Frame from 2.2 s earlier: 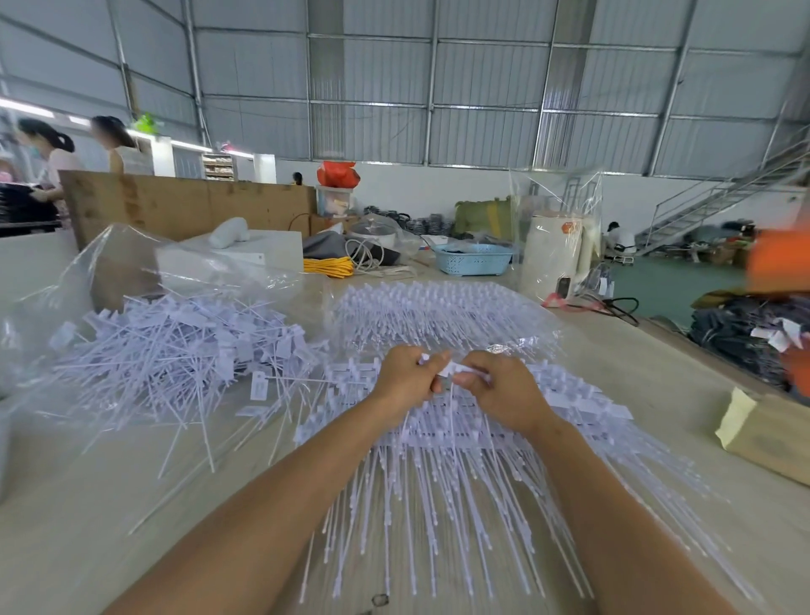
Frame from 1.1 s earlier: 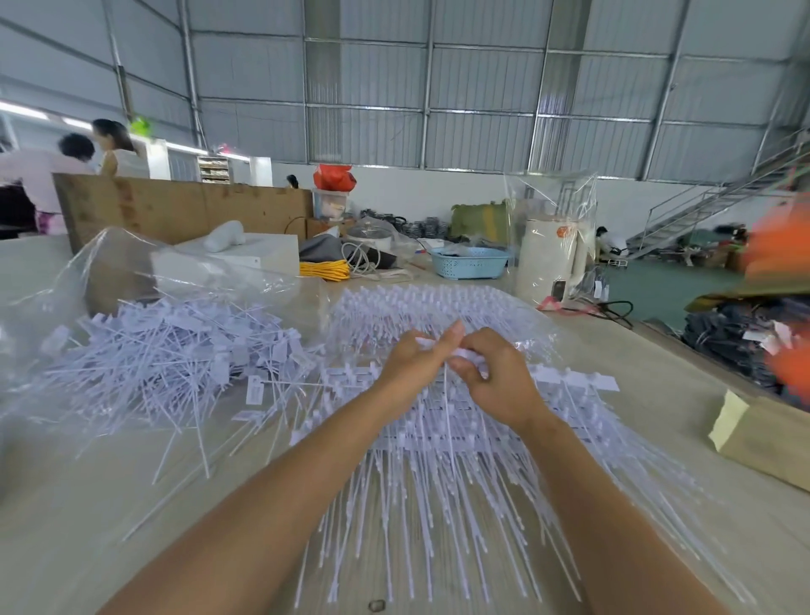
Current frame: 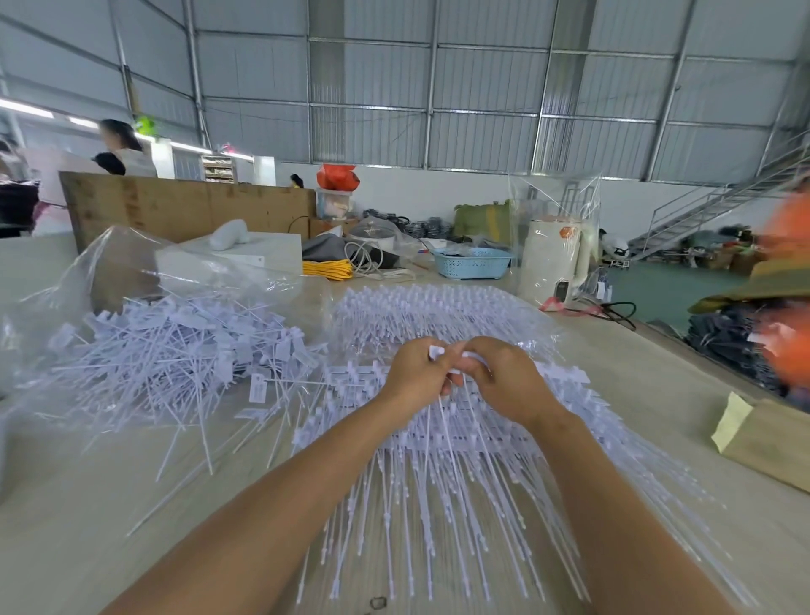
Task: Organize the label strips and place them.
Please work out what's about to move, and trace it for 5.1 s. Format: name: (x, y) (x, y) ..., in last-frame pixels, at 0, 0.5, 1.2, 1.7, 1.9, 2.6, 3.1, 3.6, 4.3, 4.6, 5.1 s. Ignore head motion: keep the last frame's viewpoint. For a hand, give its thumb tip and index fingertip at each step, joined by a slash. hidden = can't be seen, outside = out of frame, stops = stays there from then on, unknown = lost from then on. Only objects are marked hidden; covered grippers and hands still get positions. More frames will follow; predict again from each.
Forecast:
white label strip: (538, 369) (559, 380) (535, 376) (540, 383) (536, 382) (548, 386) (546, 382) (554, 386) (480, 374) (480, 379) (475, 379)
bunch of white label tags: (438, 355) (458, 345) (435, 377) (441, 372) (441, 380) (401, 261) hidden hidden hidden hidden hidden
left hand: (456, 343)/(458, 365) (473, 319)/(463, 343) (467, 323)/(464, 366) (455, 333)/(459, 356) (452, 339)/(451, 367) (419, 228)/(416, 247) (259, 327)/(277, 324) (286, 370)/(281, 329) (451, 352)/(455, 370) (444, 359)/(445, 373) (447, 371)/(440, 384)
right hand: (459, 353)/(460, 353) (484, 363)/(489, 355) (449, 351)/(448, 345) (460, 347)/(456, 364) (451, 358)/(444, 354) (482, 372)/(489, 385) (483, 369)/(486, 380) (487, 359)/(488, 363) (440, 374)/(437, 353) (458, 373)/(465, 388) (463, 372)/(470, 378)

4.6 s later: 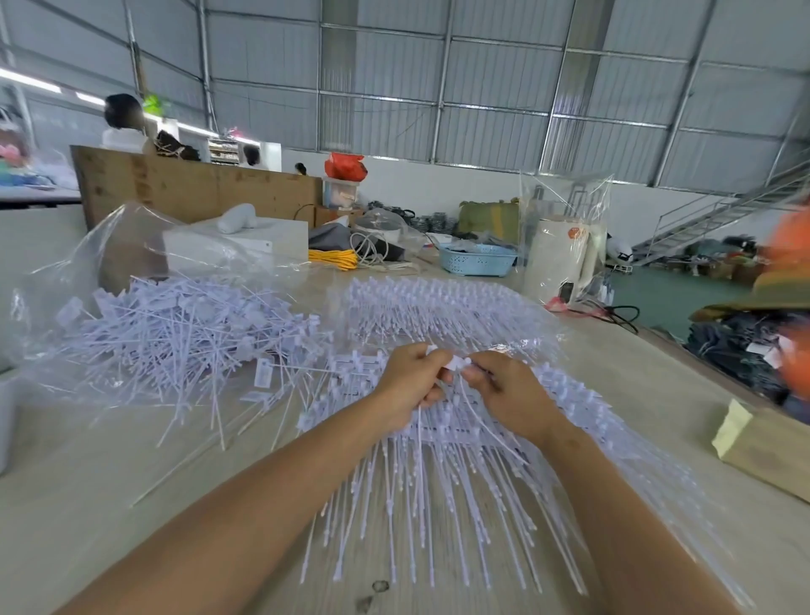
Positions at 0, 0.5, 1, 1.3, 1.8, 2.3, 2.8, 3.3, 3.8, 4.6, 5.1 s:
white label strip: (487, 374) (482, 373) (483, 345) (479, 368) (477, 363) (518, 355) (500, 363) (488, 362) (479, 378) (476, 371) (535, 322)
bunch of white label tags: hidden (411, 403) (416, 350) (444, 363) (449, 369) (373, 243) hidden hidden hidden hidden hidden
left hand: (452, 352)/(453, 366) (454, 364)/(448, 377) (423, 327)/(429, 341) (472, 352)/(470, 383) (461, 345)/(462, 363) (388, 220)/(379, 243) (241, 298)/(238, 285) (251, 298)/(242, 281) (486, 365)/(478, 379) (461, 358)/(453, 381) (402, 269)/(413, 282)
right hand: (465, 367)/(472, 382) (470, 367)/(476, 372) (468, 341)/(470, 338) (465, 369)/(456, 354) (464, 358)/(452, 350) (512, 351)/(515, 361) (490, 360)/(495, 370) (475, 365)/(473, 355) (475, 379)/(461, 365) (455, 375)/(460, 370) (530, 314)/(522, 317)

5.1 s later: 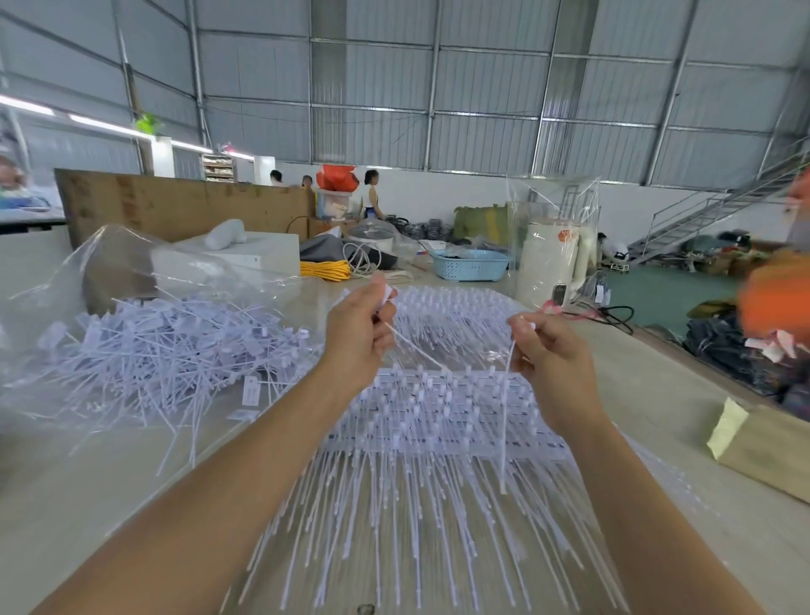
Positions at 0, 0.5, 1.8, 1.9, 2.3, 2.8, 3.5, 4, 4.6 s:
stack of white label strips: (458, 448) (458, 448) (458, 448) (458, 448) (458, 448) (455, 450) (483, 473) (467, 461) (471, 459)
white label strip: (519, 330) (459, 359) hidden hidden hidden hidden hidden hidden hidden
left hand: (384, 281)/(395, 293) (455, 307)/(458, 356) (213, 326)/(215, 314) (211, 320)/(214, 307) (285, 300)/(289, 302) (414, 405)/(396, 400) (311, 399)/(325, 396) (256, 303)/(263, 296) (236, 337)/(276, 317)
right hand: (514, 321)/(505, 324) (444, 359)/(441, 352) (468, 353)/(463, 347) (467, 355)/(462, 349) (461, 370)/(456, 368) (478, 430)/(482, 411) (522, 444)/(518, 441) (509, 442)/(515, 443) (510, 443)/(503, 442)

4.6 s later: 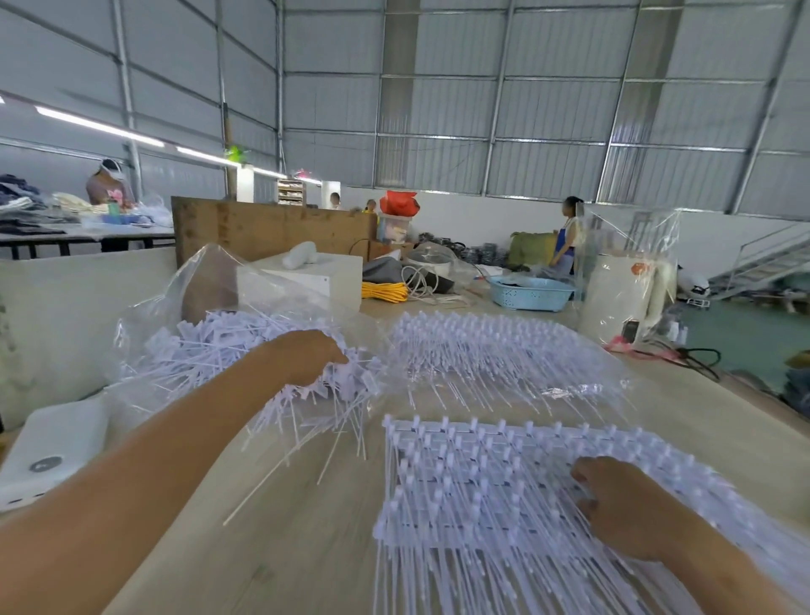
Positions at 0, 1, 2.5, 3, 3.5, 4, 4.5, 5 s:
stack of white label strips: (551, 510) (598, 551) outside (651, 302) (616, 585) (569, 542) (539, 529) (548, 521)
short two-tag label strip: hidden hidden hidden hidden (210, 607) (210, 607) (376, 467) (490, 370)
left hand: (310, 354)/(345, 337) (414, 497)/(404, 486) (417, 434)/(436, 489) (438, 386)/(452, 428) (391, 448)/(391, 448) (407, 436)/(392, 411) unknown
right hand: (583, 493)/(574, 491) (550, 460)/(578, 507) (498, 471)/(477, 433) (728, 35)/(757, 41) (783, 454)/(773, 449) (727, 546)/(783, 481) (561, 461)/(564, 436) (560, 467)/(575, 466)

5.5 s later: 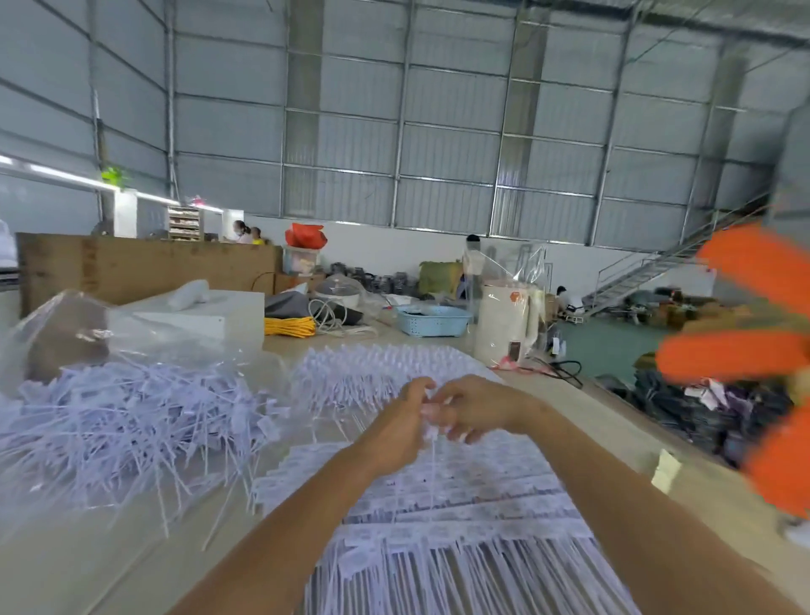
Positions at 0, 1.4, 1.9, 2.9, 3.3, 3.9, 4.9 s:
short two-tag label strip: (429, 408) (398, 434) (391, 430) (350, 385) (405, 416) (404, 389) hidden
left hand: (422, 432)/(428, 382) (392, 401)/(393, 431) (408, 407)/(397, 445) (359, 376)/(352, 385) (414, 401)/(405, 436) (405, 416)/(410, 412) (250, 400)/(255, 384)
right hand: (425, 416)/(427, 412) (406, 440)/(403, 443) (402, 425)/(406, 453) (422, 425)/(425, 446) (419, 421)/(414, 425) (425, 413)/(418, 418) (412, 427)/(407, 429)

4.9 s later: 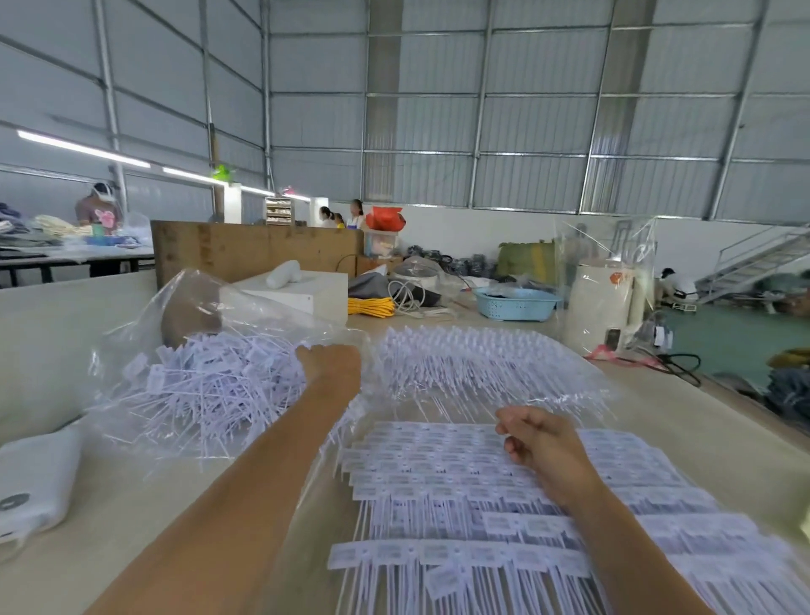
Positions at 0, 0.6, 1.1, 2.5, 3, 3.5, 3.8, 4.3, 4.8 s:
single white label tag: (447, 580) (452, 595) (447, 591) stops
white label strip: (519, 557) (519, 557) (542, 557) (607, 473) (608, 477) (600, 461) (577, 450) (619, 471) (612, 469)
left hand: (338, 375)/(342, 360) (455, 588)/(433, 557) (491, 567)/(483, 527) (457, 415)/(450, 407) (467, 405)/(454, 426) (462, 418)/(445, 430) (456, 392)/(442, 404) (449, 368)/(461, 395) (490, 399)/(488, 420)
right hand: (500, 415)/(494, 417) (504, 418)/(498, 420) (501, 414)/(496, 417) (464, 423)/(459, 438) (459, 428)/(459, 442) (457, 431)/(445, 422) (440, 408)/(437, 411) (472, 406)/(473, 406) (455, 430)/(469, 392)

